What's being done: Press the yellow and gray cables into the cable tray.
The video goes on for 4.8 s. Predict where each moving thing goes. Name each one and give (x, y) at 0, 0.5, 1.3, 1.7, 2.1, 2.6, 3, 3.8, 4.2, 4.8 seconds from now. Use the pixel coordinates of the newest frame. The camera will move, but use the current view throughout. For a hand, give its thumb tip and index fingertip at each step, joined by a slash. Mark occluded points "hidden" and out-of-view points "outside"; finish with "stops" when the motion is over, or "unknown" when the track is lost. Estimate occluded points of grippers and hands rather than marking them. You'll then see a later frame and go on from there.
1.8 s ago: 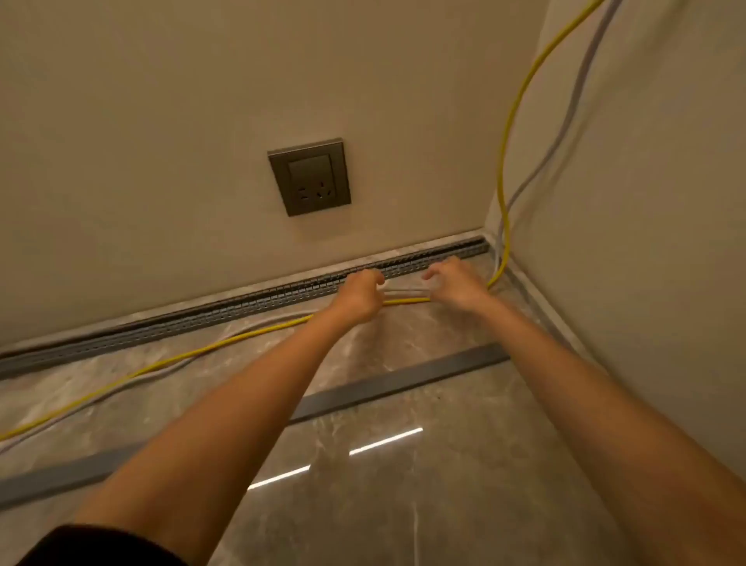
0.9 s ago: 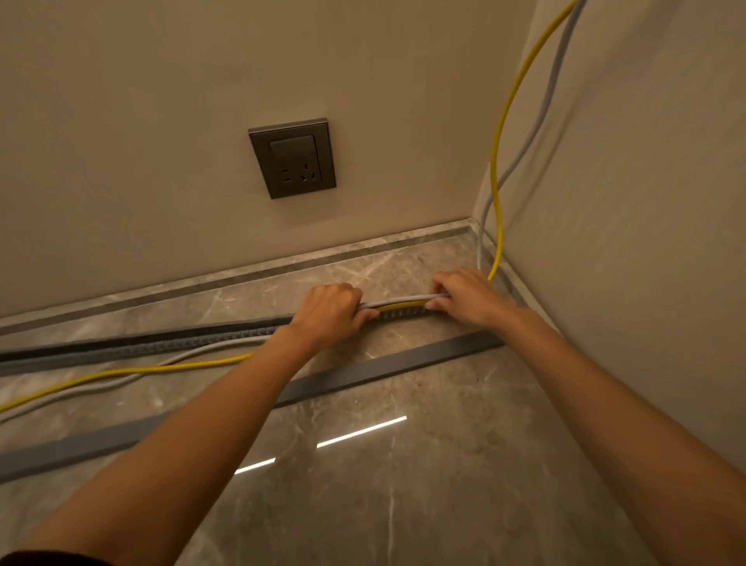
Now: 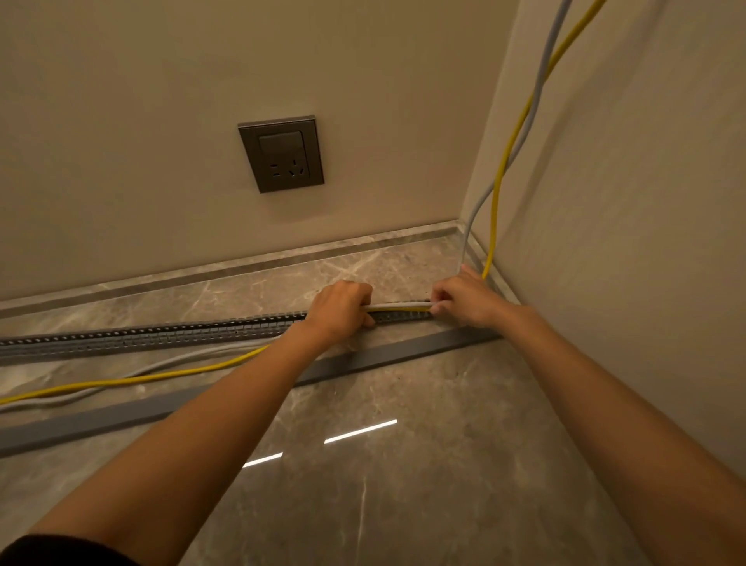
yellow cable: (402, 309) (402, 310) (401, 311) (401, 312) (394, 315) (330, 323) (316, 315) (321, 319) (326, 319) (334, 320)
gray cable: (402, 305) (406, 306) (405, 308) (404, 309) (394, 311) (329, 317) (319, 308) (324, 314) (330, 314) (336, 315)
gray slotted cable tray: (251, 329) (256, 326) (249, 326) (247, 327) (224, 335) (179, 339) (162, 340) (166, 340) (167, 340) (174, 341)
left hand: (370, 317)/(360, 307) (385, 301)/(372, 304) (363, 299)/(369, 300) (365, 309)/(372, 302) (353, 312)/(363, 295) (303, 335)/(308, 308) (292, 319)/(280, 312) (296, 313)/(290, 321) (300, 313)/(314, 303) (293, 360)/(300, 344)
right hand: (429, 302)/(434, 301) (434, 307)/(437, 306) (432, 298)/(439, 292) (430, 295)/(438, 290) (440, 292)/(435, 293) (348, 316)/(342, 302) (349, 316)/(350, 307) (351, 310)/(351, 310) (350, 314)/(351, 310) (350, 310)/(358, 314)

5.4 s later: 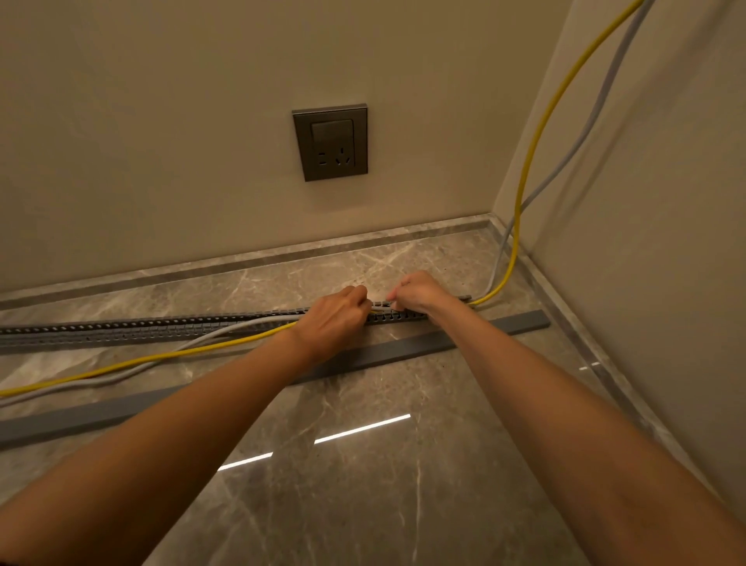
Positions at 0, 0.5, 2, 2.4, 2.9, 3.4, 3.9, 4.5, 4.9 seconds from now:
yellow cable: (379, 312) (401, 314) (399, 299) (326, 311) (314, 300) (313, 299) (313, 309) stops
gray cable: (380, 308) (403, 310) (399, 296) (323, 304) (314, 306) (314, 305) (321, 309) stops
gray slotted cable tray: (239, 323) (241, 326) (249, 318) (204, 320) (186, 321) (190, 320) stops
left hand: (344, 327)/(353, 313) (379, 309)/(385, 295) (369, 284)/(361, 277) (297, 313)/(297, 295) (261, 310)/(285, 292) (266, 295)/(274, 288) (278, 308)/(284, 300) (288, 308)/(292, 300) (288, 308)/(291, 303)
right hand: (389, 306)/(387, 303) (425, 306)/(405, 294) (439, 275)/(423, 266) (349, 301)/(342, 293) (352, 293)/(349, 294) (363, 293)/(351, 294) (367, 341)/(350, 321) (360, 304)/(347, 298) (351, 303)/(345, 299)

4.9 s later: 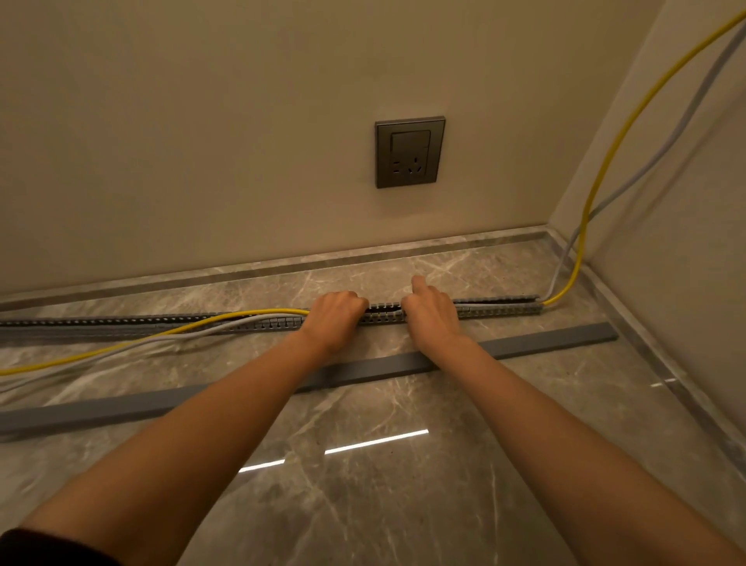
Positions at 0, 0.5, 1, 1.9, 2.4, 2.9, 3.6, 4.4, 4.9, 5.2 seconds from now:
yellow cable: (382, 313) (304, 313) (265, 313) (277, 322) (326, 320) (365, 315) (271, 322) (193, 320) stops
gray cable: (387, 312) (328, 315) (265, 319) (276, 323) (338, 318) (375, 313) (284, 322) (187, 326) stops
gray slotted cable tray: (268, 321) (249, 321) (237, 323) (241, 325) (246, 325) (260, 324) (255, 325) (199, 331) stops
left hand: (356, 308)/(357, 304) (273, 308)/(270, 291) (246, 320)/(241, 309) (246, 330)/(251, 324) (294, 314)/(300, 308) (338, 313)/(346, 304) (241, 317)/(244, 311) (161, 329)/(156, 328) (149, 311)/(157, 312) (149, 316)/(155, 315)
right hand: (417, 306)/(409, 302) (374, 309)/(370, 303) (293, 308)/(289, 301) (301, 313)/(300, 309) (383, 330)/(378, 325) (409, 309)/(399, 306) (328, 312)/(322, 310) (210, 318)/(213, 312) (215, 316)/(216, 314) (216, 328)/(223, 323)

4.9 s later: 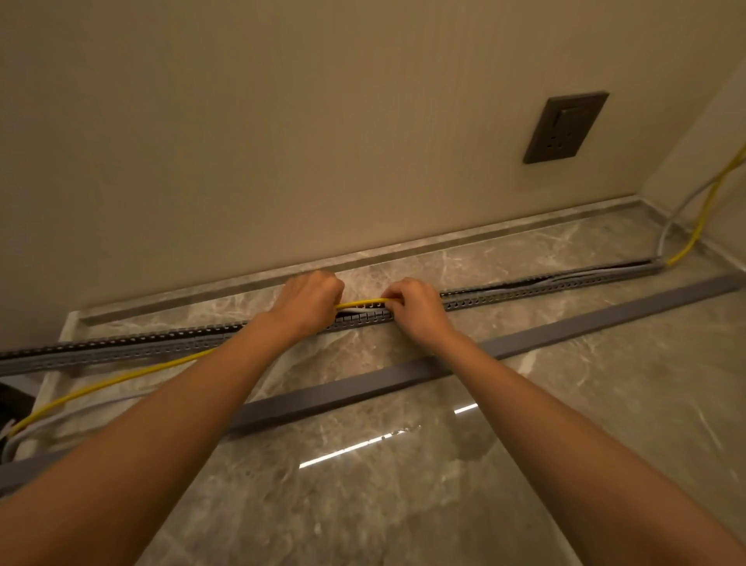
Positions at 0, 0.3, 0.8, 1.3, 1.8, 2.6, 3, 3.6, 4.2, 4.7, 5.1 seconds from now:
yellow cable: (364, 302) (366, 307) (375, 311) (374, 310) (370, 314) (297, 322) (265, 327) (275, 323) (316, 329) (355, 323) (352, 326)
gray cable: (357, 310) (362, 313) (382, 310) (381, 311) (378, 313) (297, 327) (266, 333) (276, 330) (317, 332) (355, 325) (352, 328)
gray slotted cable tray: (371, 314) (374, 314) (380, 314) (379, 314) (379, 315) (342, 319) (329, 323) (342, 325) (339, 328) (352, 325) (354, 326)
left hand: (328, 298)/(329, 299) (328, 303)/(326, 302) (354, 307)/(351, 301) (349, 313)/(353, 303) (349, 316)/(353, 305) (264, 333)/(261, 322) (224, 340)/(233, 332) (212, 334)/(211, 333) (297, 332)/(291, 323) (318, 321)/(319, 317) (321, 326)/(322, 319)
right hand: (391, 298)/(384, 297) (395, 310)/(394, 304) (404, 306)/(400, 301) (414, 303)/(403, 305) (415, 307)/(405, 304) (328, 313)/(324, 300) (305, 313)/(300, 314) (325, 316)/(306, 295) (343, 327)/(335, 321) (390, 312)/(382, 312) (389, 311)/(377, 311)

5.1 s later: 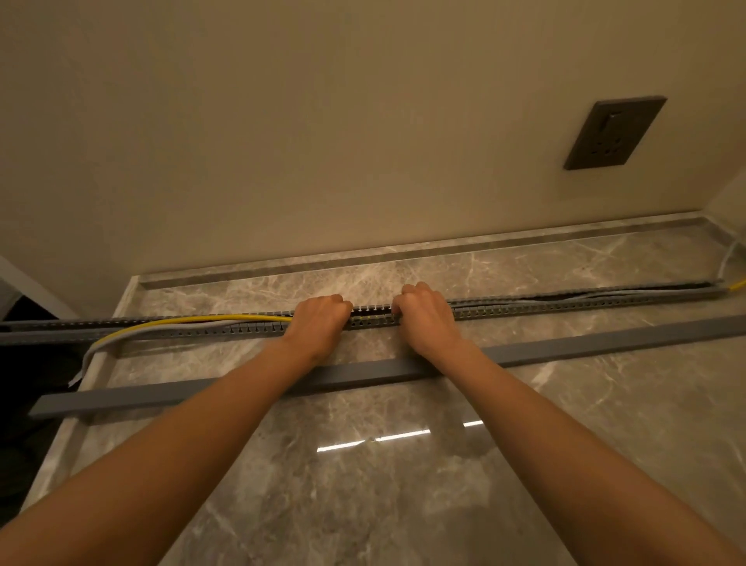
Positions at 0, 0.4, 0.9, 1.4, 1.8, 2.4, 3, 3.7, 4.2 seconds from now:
yellow cable: (371, 315) (357, 315) (243, 316) (217, 316) (224, 315) (247, 324) (268, 323) (177, 318) (189, 315)
gray cable: (371, 317) (357, 319) (243, 321) (217, 321) (224, 318) (247, 324) (268, 322) (178, 324) (101, 352)
gray slotted cable tray: (373, 316) (371, 316) (343, 318) (310, 323) (312, 318) (322, 320) (327, 320) (256, 327) (224, 329)
left hand: (342, 312)/(343, 306) (313, 309)/(320, 302) (220, 319)/(211, 313) (196, 318)/(190, 314) (198, 310)/(195, 309) (215, 317)/(225, 312) (215, 316)/(224, 311) (2, 342)/(19, 352) (99, 377)/(113, 364)
right hand: (408, 305)/(397, 304) (390, 311)/(385, 304) (267, 314)/(265, 300) (247, 314)/(245, 308) (254, 313)/(249, 306) (273, 324)/(266, 314) (319, 320)/(319, 313) (92, 344)/(93, 326) (91, 341)/(96, 341)

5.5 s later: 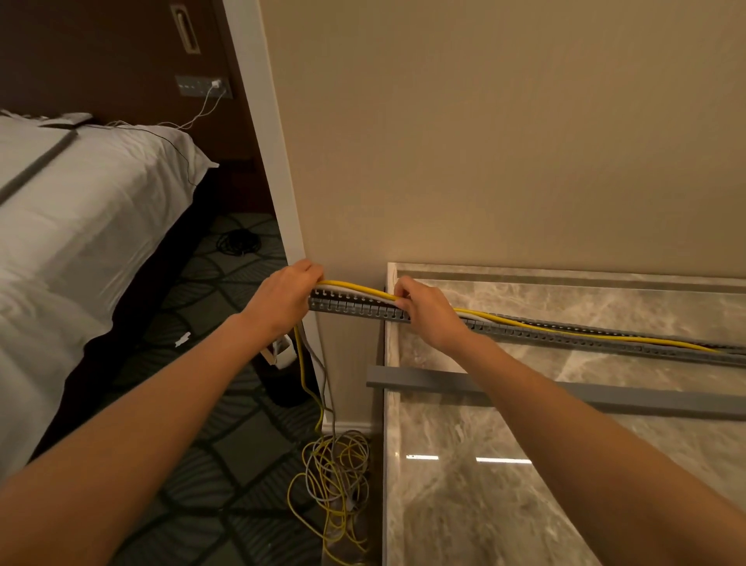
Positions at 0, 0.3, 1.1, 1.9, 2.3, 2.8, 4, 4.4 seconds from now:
yellow cable: (367, 289) (367, 290) (365, 291) (369, 292) (383, 297) (383, 301) (485, 312) (510, 314)
gray cable: (364, 294) (363, 294) (361, 297) (367, 297) (380, 301) (381, 304) (484, 317) (509, 318)
gray slotted cable tray: (525, 331) (524, 329) (522, 328) (529, 327) (535, 328) (540, 327) (587, 332) (609, 335)
left hand: (315, 288)/(319, 280) (309, 291)/(315, 288) (312, 299)/(318, 297) (303, 289)/(305, 297) (330, 326)/(336, 306) (309, 334)/(324, 318) (450, 307)/(462, 298) (478, 311)/(481, 306)
right hand: (397, 297)/(398, 304) (394, 296)/(396, 300) (397, 295)/(396, 298) (399, 296)/(401, 297) (399, 309)/(401, 301) (416, 309)/(404, 292) (506, 328)/(499, 316) (542, 351)/(519, 311)

